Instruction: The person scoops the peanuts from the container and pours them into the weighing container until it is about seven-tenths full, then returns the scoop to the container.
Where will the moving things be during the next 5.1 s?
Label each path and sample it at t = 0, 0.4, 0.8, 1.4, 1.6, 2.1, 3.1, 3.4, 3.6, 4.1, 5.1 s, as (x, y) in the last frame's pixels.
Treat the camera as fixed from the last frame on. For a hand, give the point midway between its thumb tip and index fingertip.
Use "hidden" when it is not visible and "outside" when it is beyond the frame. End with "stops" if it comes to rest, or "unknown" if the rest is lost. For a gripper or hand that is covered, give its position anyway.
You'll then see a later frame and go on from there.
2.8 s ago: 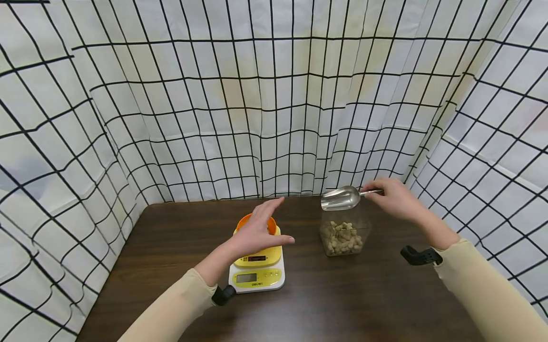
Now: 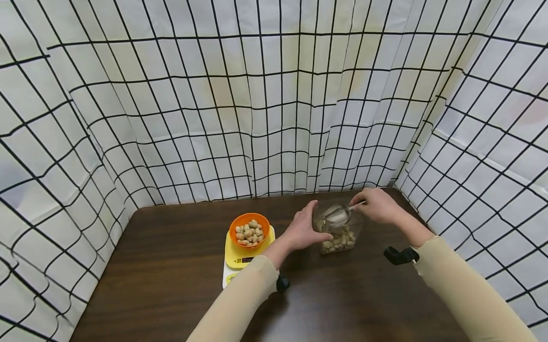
metal scoop: (339, 216) (342, 210) (340, 217) (343, 205) (344, 204) (349, 202) (321, 200) (302, 201) (294, 203) (277, 207) (272, 209)
small scoopful of peanuts: hidden (325, 218) (326, 225) (323, 212) (323, 211) (327, 208) (298, 207) (280, 210) (272, 212) (257, 216) (253, 218)
left hand: (313, 217) (313, 216) (314, 216) (314, 216) (313, 216) (314, 216) (264, 211) (236, 216) (229, 223) (233, 230) (233, 231)
right hand: (341, 206) (348, 203) (345, 206) (350, 200) (351, 198) (356, 198) (329, 197) (312, 198) (304, 199) (285, 201) (278, 200)

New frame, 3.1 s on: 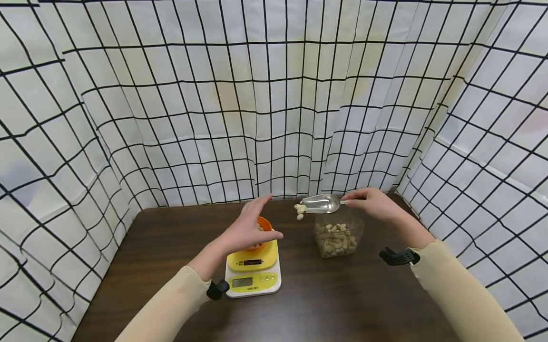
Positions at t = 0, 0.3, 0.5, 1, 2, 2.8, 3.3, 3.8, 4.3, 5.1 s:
metal scoop: (324, 203) (305, 205) (297, 206) (280, 210) (275, 212) (275, 213) (276, 214) (277, 212) (308, 200) (342, 217)
small scoopful of peanuts: (301, 210) (283, 213) (275, 214) (260, 219) (256, 221) (256, 223) (257, 227) (255, 228) hidden hidden
left hand: (267, 213) (240, 218) (233, 225) (236, 233) stops
right hand: (332, 200) (314, 202) (306, 202) (288, 204) (281, 203) (282, 206) (281, 206) (282, 206) (317, 193) (347, 205)

